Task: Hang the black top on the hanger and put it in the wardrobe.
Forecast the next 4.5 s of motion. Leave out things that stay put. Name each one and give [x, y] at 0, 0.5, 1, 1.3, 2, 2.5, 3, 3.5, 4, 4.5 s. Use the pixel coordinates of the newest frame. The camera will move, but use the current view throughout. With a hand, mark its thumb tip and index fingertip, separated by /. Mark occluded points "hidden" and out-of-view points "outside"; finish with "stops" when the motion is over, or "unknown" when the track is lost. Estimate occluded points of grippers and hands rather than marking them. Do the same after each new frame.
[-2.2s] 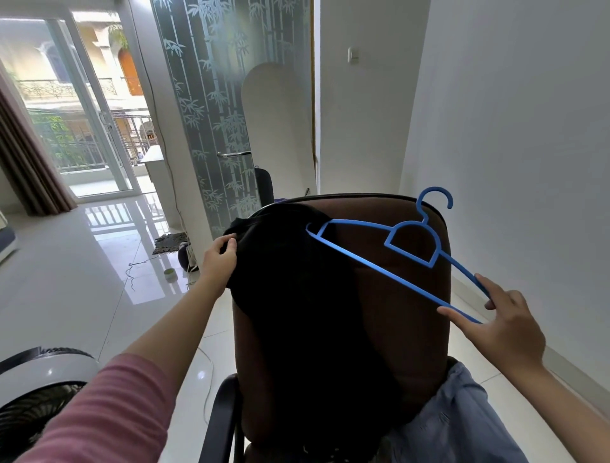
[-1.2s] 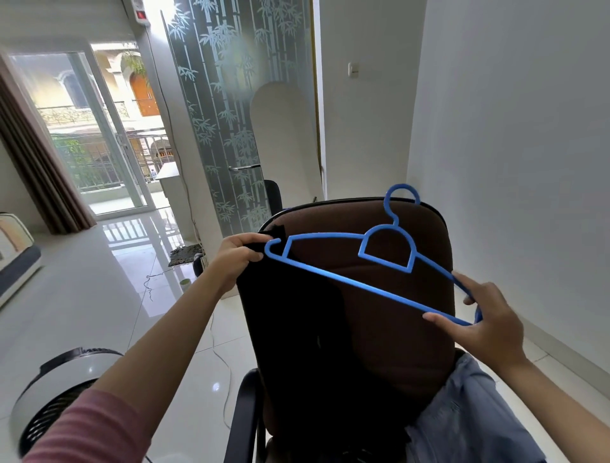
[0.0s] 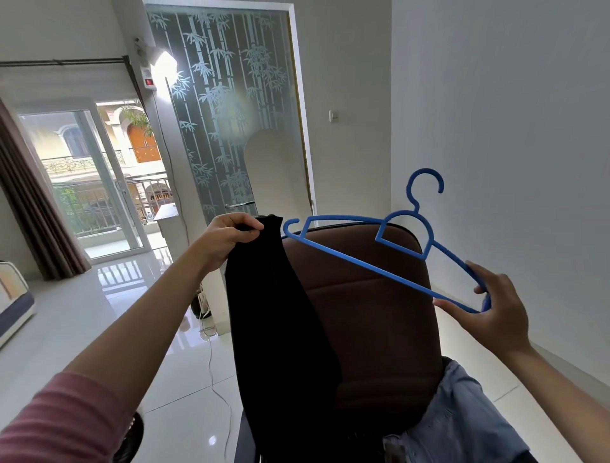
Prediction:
black long-sleeved top: [286, 348] [286, 353] [293, 352] [297, 355] [300, 359] [299, 361] [305, 362] [306, 363] [298, 362] [305, 363]
left hand: [258, 238]/[263, 232] [259, 233]/[263, 223] [267, 229]/[269, 221] [267, 229]/[270, 220] [269, 230]/[271, 221] [264, 229]/[273, 220] [277, 229]/[280, 221] [279, 231]/[283, 224] [258, 226]/[268, 215] [270, 227]/[275, 218]
right hand: [439, 305]/[462, 268] [439, 309]/[461, 270] [452, 309]/[475, 268] [454, 309]/[478, 267] [455, 314]/[479, 273] [451, 315]/[477, 273] [451, 316]/[476, 274] [443, 310]/[469, 269] [448, 317]/[473, 278] [442, 318]/[468, 279]

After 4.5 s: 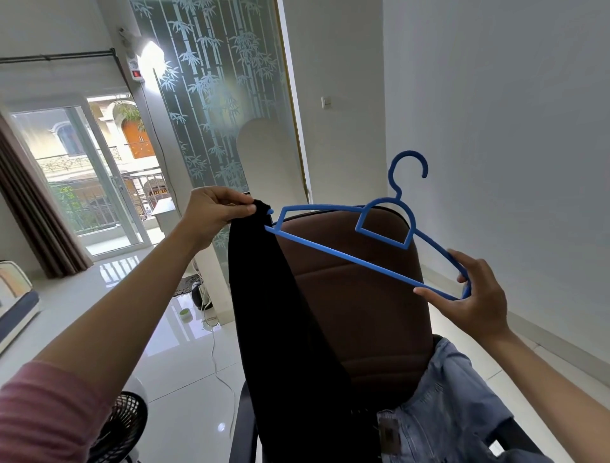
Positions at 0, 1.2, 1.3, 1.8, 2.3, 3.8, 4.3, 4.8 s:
black long-sleeved top: [289, 339] [295, 342] [294, 342] [284, 346] [288, 341] [271, 341] [309, 363] [310, 367]
blue plastic hanger: [381, 239] [377, 233] [375, 233] [344, 245] [324, 249] [296, 237] [321, 255] [320, 259]
left hand: [252, 210]/[255, 201] [262, 210]/[265, 203] [262, 208]/[264, 201] [296, 218]/[296, 211] [313, 205]/[312, 199] [264, 213]/[264, 204] [283, 242]/[293, 233] [278, 258]/[285, 245]
right hand: [420, 292]/[447, 255] [421, 286]/[447, 245] [420, 287]/[446, 244] [394, 292]/[420, 242] [366, 294]/[394, 243] [366, 304]/[382, 303] [383, 259]/[401, 248] [372, 251]/[371, 249]

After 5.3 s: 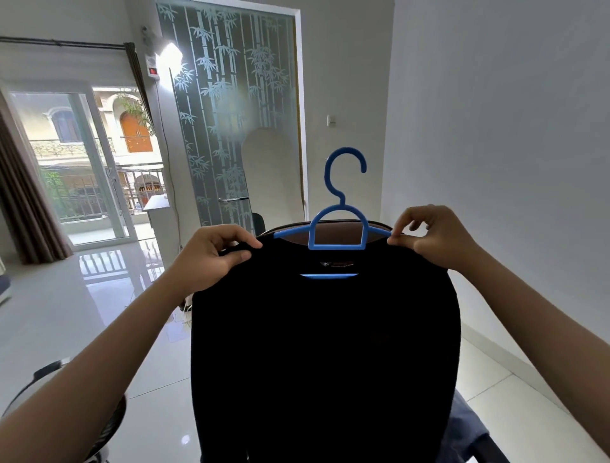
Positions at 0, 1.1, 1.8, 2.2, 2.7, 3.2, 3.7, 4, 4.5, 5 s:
black long-sleeved top: [326, 358] [344, 355] [350, 354] [331, 376] hidden hidden hidden hidden hidden hidden
blue plastic hanger: [337, 245] [369, 216] [381, 208] [405, 197] outside hidden hidden hidden hidden hidden
left hand: [249, 255]/[262, 247] [257, 275]/[268, 255] [273, 276]/[277, 265] [257, 276]/[265, 259] [201, 376]/[196, 372] unknown
right hand: [389, 239]/[393, 236] [339, 244]/[331, 212] [352, 241]/[342, 209] [361, 230]/[356, 193] [466, 350]/[457, 252] unknown

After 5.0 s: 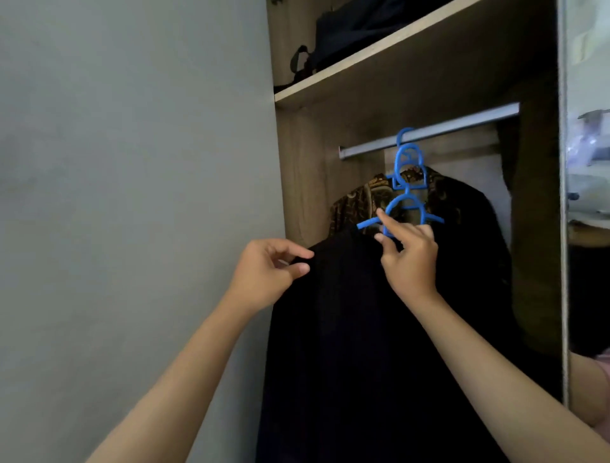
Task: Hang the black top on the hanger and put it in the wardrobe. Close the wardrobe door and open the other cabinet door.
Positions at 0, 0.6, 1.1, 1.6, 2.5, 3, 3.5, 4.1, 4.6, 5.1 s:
black long-sleeved top: [372, 358] [390, 260] [400, 264] [416, 302] outside outside hidden hidden hidden hidden
blue plastic hanger: [405, 214] [414, 151] [427, 170] [424, 179] [424, 179] [424, 179] hidden hidden hidden hidden
white wardrobe door: [152, 239] [152, 239] [152, 239] [152, 239] outside outside outside [392, 315] [384, 322] hidden
left hand: [308, 266]/[314, 256] [348, 183]/[350, 175] [372, 199]/[376, 192] [339, 240]/[335, 222] outside outside outside outside/[551, 368] outside/[553, 371] outside
right hand: [382, 237]/[382, 211] [407, 166]/[409, 149] [423, 188]/[425, 173] [384, 210]/[398, 190] outside outside [461, 361]/[456, 275] [550, 289]/[548, 230] [551, 289]/[544, 230] outside

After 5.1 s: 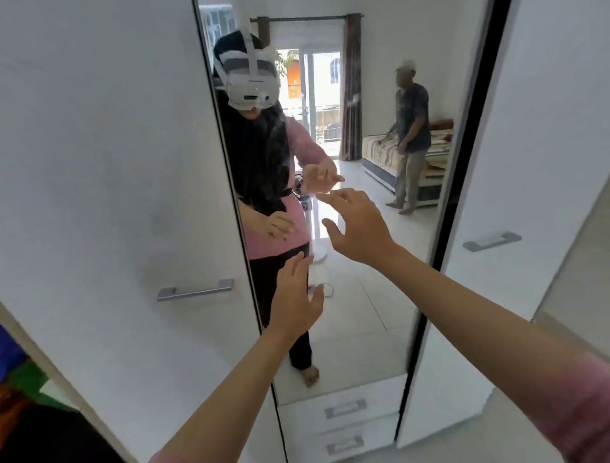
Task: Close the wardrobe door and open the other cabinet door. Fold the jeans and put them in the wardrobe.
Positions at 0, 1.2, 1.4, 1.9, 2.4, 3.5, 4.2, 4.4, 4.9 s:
white cabinet door: [524, 200] [565, 187] [598, 196] outside outside outside hidden hidden hidden
left hand: [322, 283]/[312, 254] [462, 266]/[470, 249] [492, 279]/[500, 264] outside outside outside/[605, 292] unknown
right hand: [327, 221]/[321, 198] [481, 259]/[476, 252] [513, 272]/[506, 267] outside outside outside unknown

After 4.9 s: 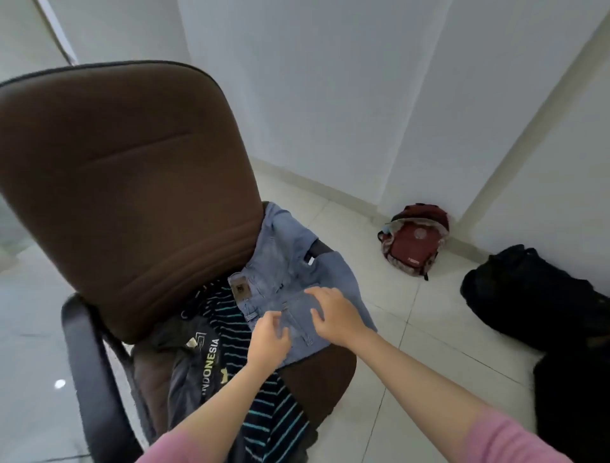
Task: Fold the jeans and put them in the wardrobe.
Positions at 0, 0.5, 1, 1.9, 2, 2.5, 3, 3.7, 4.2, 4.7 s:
blue jeans: [295, 282] [295, 282] [303, 289] [309, 283] [317, 273] [389, 192] [469, 185] [467, 193] [466, 129] [489, 124]
left hand: [286, 327]/[280, 314] [276, 348]/[273, 348] [282, 349]/[279, 345] [289, 328]/[290, 325] [301, 300]/[293, 306] [391, 148]/[381, 138] [511, 93]/[506, 74] [548, 50]/[555, 48] [447, 142]/[454, 127] [483, 89]/[492, 55]
right hand: [313, 307]/[307, 288] [260, 287]/[255, 279] [250, 283]/[240, 282] [272, 241]/[266, 245] [286, 221]/[277, 223] [409, 100]/[408, 93] [524, 84]/[528, 70] [523, 119]/[516, 92] outside outside

